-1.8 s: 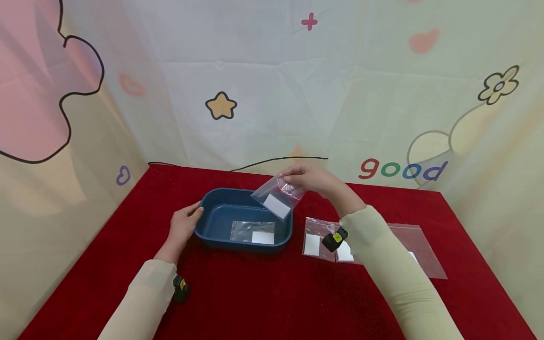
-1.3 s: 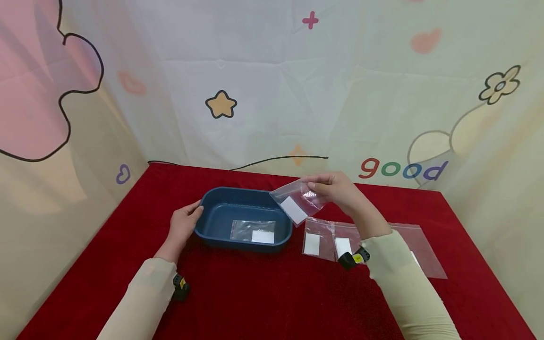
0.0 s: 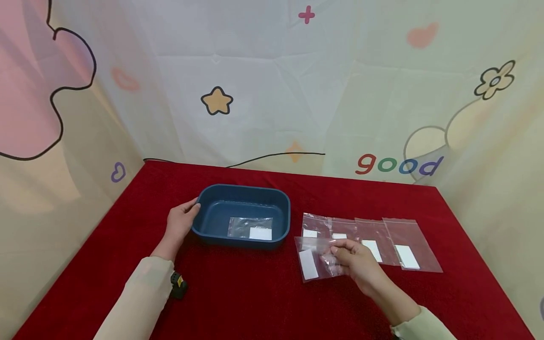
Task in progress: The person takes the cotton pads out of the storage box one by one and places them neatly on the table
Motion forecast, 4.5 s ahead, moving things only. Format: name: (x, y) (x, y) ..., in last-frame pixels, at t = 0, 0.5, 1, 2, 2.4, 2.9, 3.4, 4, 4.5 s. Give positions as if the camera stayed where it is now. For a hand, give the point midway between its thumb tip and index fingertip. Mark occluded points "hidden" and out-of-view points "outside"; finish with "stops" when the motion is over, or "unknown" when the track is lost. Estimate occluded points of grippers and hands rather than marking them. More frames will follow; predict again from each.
clear zip bag with white cotton pad: (320, 258) (319, 274) (321, 281) (320, 284) stops
right hand: (326, 242) (328, 267) (329, 281) (336, 287) (338, 288) (341, 283) (341, 271) (330, 235) (310, 204)

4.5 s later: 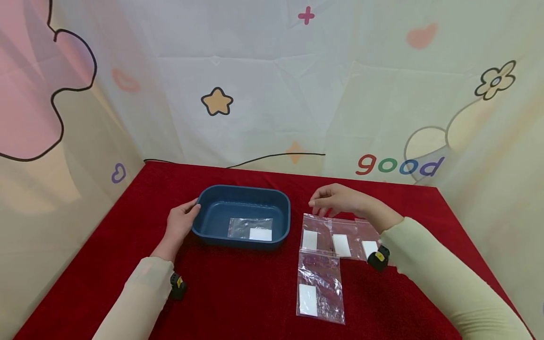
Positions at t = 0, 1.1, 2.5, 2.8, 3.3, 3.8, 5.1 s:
small clear zip bag with white cotton pad: (250, 230) (250, 230) (250, 230) (248, 228) (247, 220) (248, 210) (263, 203)
right hand: (310, 205) (258, 187) (255, 217) (254, 217) (252, 208) (254, 198) (275, 195)

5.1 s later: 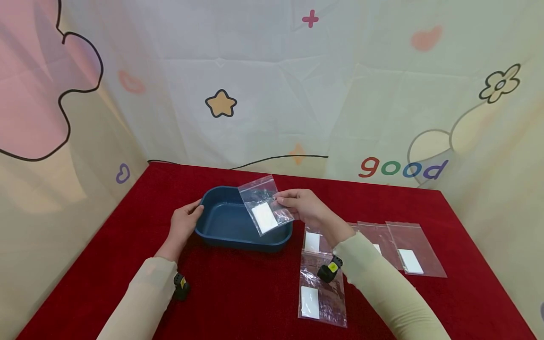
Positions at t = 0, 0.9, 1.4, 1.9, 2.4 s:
small clear zip bag with white cotton pad: (266, 205) (322, 246) (359, 273) (364, 286) (365, 288)
right hand: (278, 197) (329, 239) (361, 263) (368, 277) (369, 276)

